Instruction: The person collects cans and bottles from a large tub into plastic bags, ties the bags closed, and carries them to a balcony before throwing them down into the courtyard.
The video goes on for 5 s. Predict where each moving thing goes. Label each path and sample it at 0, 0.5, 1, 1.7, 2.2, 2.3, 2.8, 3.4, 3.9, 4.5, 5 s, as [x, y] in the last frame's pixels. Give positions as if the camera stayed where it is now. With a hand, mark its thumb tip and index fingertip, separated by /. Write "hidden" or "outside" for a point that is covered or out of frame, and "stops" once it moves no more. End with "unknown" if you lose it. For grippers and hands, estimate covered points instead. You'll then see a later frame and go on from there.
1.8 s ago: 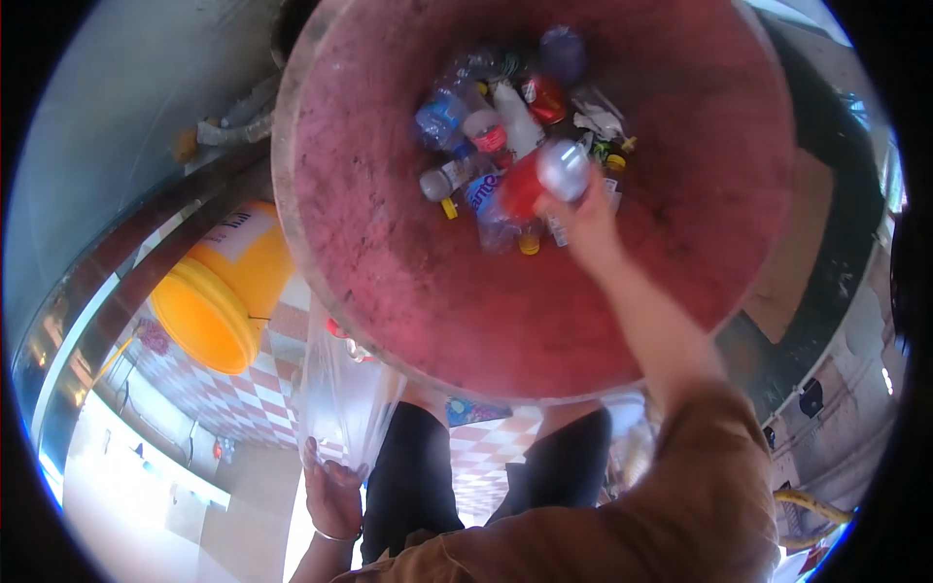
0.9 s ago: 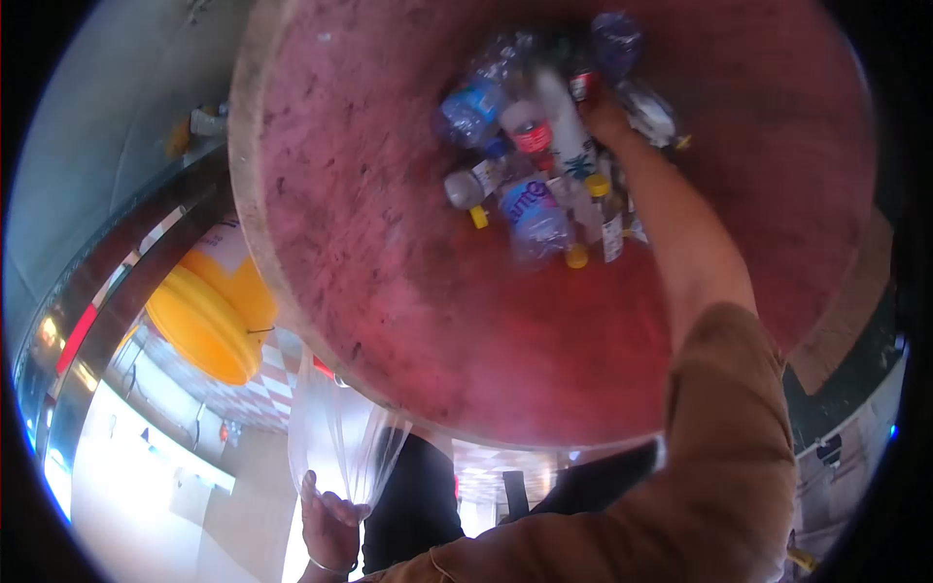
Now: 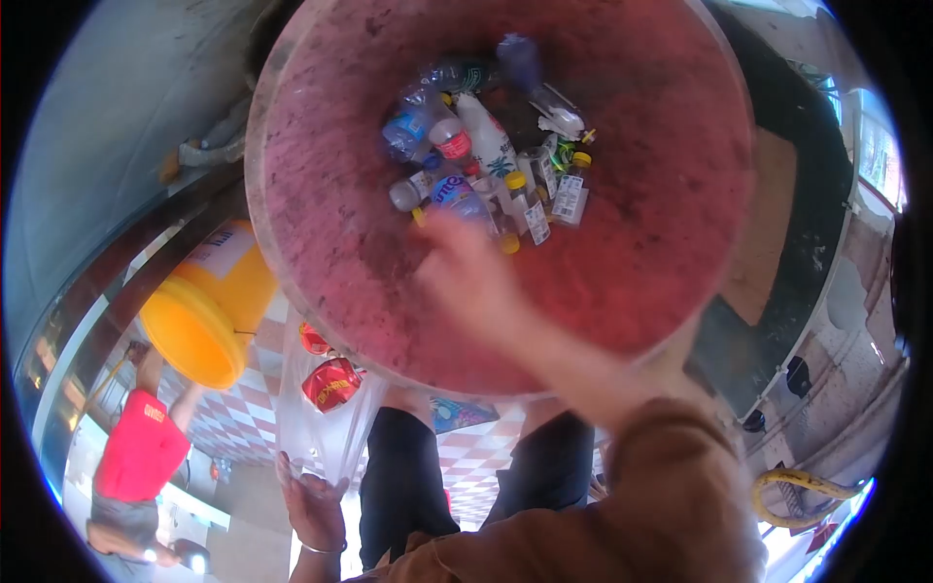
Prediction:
clear plastic bag: [329, 396] [327, 401] [331, 402] [332, 433] [316, 538] [313, 563] [284, 582] outside outside hidden hidden
green drink can: [560, 153] [560, 153] [528, 149] [489, 507] outside outside outside hidden hidden hidden hidden
left hand: [291, 481]/[283, 452] [298, 462]/[294, 438] [306, 470]/[301, 445] [316, 543]/[301, 514] outside/[294, 577] outside outside unknown
right hand: [426, 268]/[430, 229] [551, 158]/[562, 160] [520, 157]/[543, 154] [506, 380]/[472, 368] [343, 536]/[320, 519] [323, 561]/[302, 547] outside/[357, 569] outside unknown

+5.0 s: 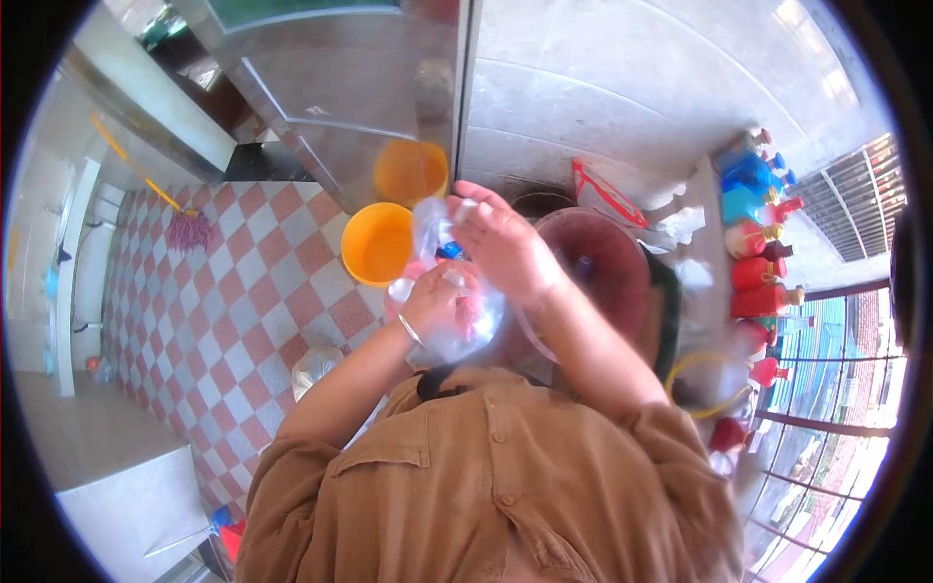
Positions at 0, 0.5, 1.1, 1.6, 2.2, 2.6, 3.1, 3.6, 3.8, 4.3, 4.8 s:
clear plastic bag: [449, 291] [501, 278] [521, 301] [561, 292] [570, 275] [581, 253] [559, 261] [507, 263] [504, 268] [485, 277] [476, 283]
left hand: [460, 283]/[467, 264] [460, 256]/[488, 266] [493, 312]/[504, 315] [536, 277]/[528, 266] [511, 222]/[515, 210] [500, 174]/[504, 197] [498, 173]/[506, 179] [524, 293]/[529, 285] [530, 315]/[536, 287] [496, 283]/[497, 284] [480, 306]/[486, 298]
right hand: [488, 206]/[460, 189] [515, 331]/[504, 316] [498, 345]/[500, 326] [565, 278]/[575, 245] [657, 243]/[651, 221] [661, 320]/[649, 298] [589, 306]/[584, 285] [579, 257]/[559, 264] [573, 251]/[556, 255] [549, 358]/[519, 340] [494, 299]/[480, 269]

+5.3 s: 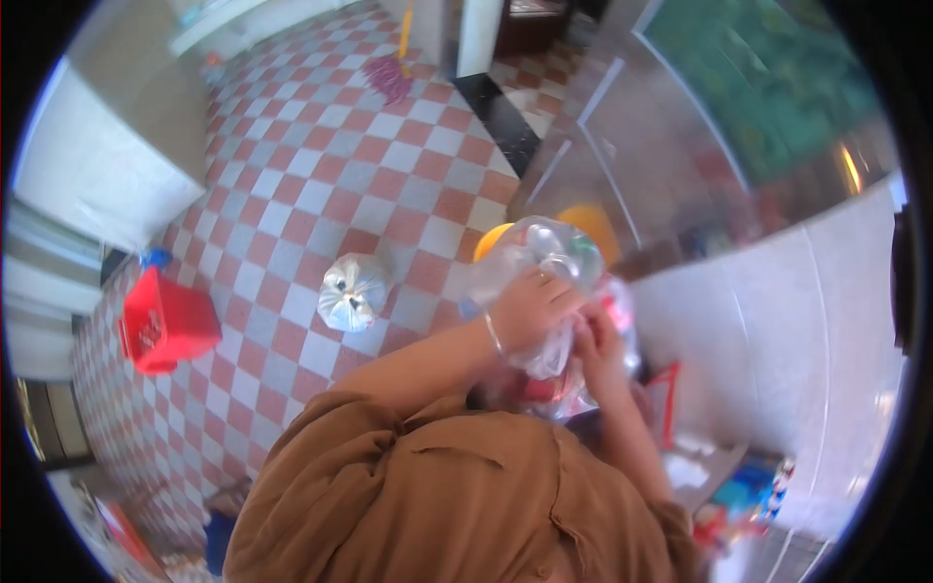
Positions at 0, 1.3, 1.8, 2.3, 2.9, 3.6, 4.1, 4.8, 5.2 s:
clear plastic bag: [554, 309] [382, 236] [344, 252] [303, 228] [367, 218] [364, 225] [382, 244] [371, 228] [313, 226]
white knotted plastic bag: [353, 293] [353, 293] [353, 293] [353, 293] [353, 293] [338, 294] [352, 314] [324, 318] [258, 387]
left hand: [573, 317]/[571, 309] [376, 265]/[384, 267] [401, 225]/[401, 228] [347, 212]/[348, 205] [386, 312]/[381, 312] [325, 296]/[330, 297] [353, 329]/[359, 344] [305, 331]/[312, 331] [234, 398]/[239, 394]
right hand: [578, 326]/[579, 311] [442, 210]/[439, 203] [423, 236]/[408, 229] [356, 207]/[355, 206] [403, 197]/[404, 200] [409, 200]/[409, 197] [422, 215]/[421, 215] [417, 211]/[420, 211] [316, 186]/[320, 188]

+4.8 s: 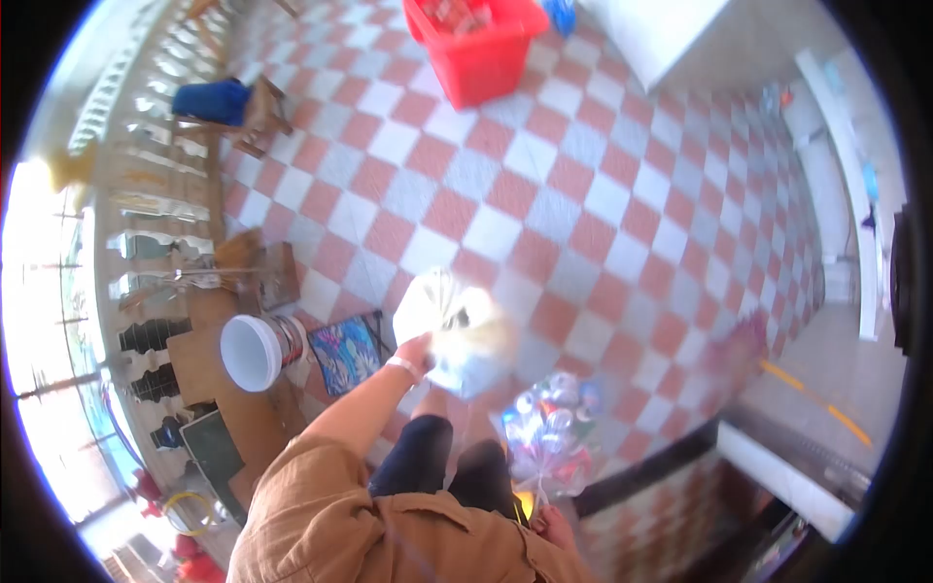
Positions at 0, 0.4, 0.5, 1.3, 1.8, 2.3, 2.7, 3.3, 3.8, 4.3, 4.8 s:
clear plastic bag: [551, 434] [560, 428] [561, 421] [186, 159] [232, 26] outside outside outside outside outside [116, 26]
white knotted plastic bag: [453, 332] [304, 346] [275, 345] [183, 294] [159, 137] [169, 55] [178, 25] [169, 14] [149, 23] [137, 21] [118, 42]
left hand: [428, 332]/[429, 339] [251, 396]/[264, 393] [220, 402]/[234, 401] [146, 262]/[157, 273] [136, 101]/[139, 105] [156, 24]/[158, 29] [166, 2]/[169, 3] [153, 7]/[156, 6] [130, 26]/[132, 26] [121, 20]/[123, 18] [106, 33]/[106, 35]
right hand: [546, 509]/[544, 513] [613, 447]/[609, 449] [613, 435]/[609, 436] [207, 212]/[206, 210] [224, 45]/[223, 58] outside outside outside outside outside unknown

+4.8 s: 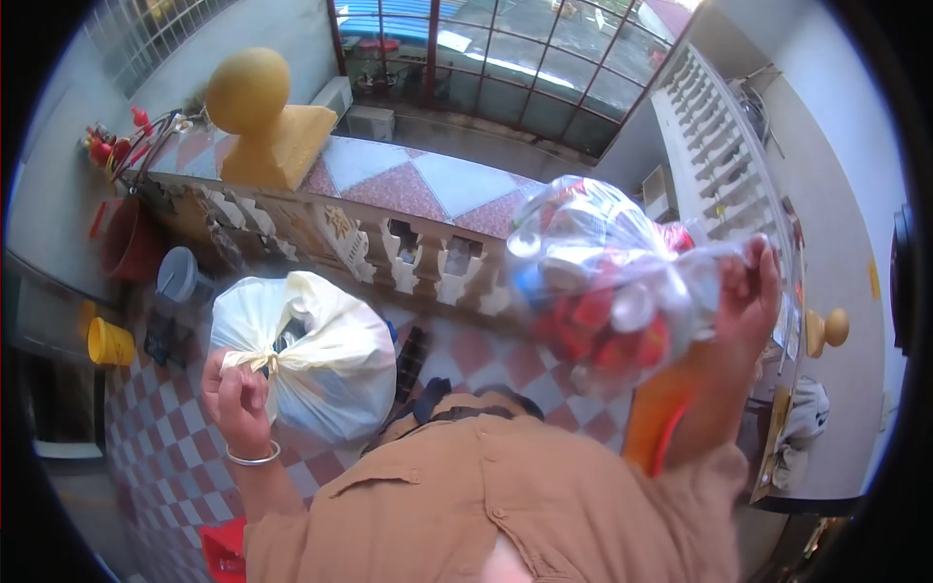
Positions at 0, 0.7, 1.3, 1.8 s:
clear plastic bag: [605, 284] [586, 138] [650, 133] [552, 131]
white knotted plastic bag: [306, 354] [382, 207] [446, 104] [430, 106]
left hand: [229, 370]/[236, 365] [264, 217]/[265, 214] [365, 58]/[371, 70] [388, 100]/[394, 105]
right hand: [769, 253]/[761, 237] [680, 84]/[672, 83] [731, 106]/[727, 103] [546, 81]/[547, 84]

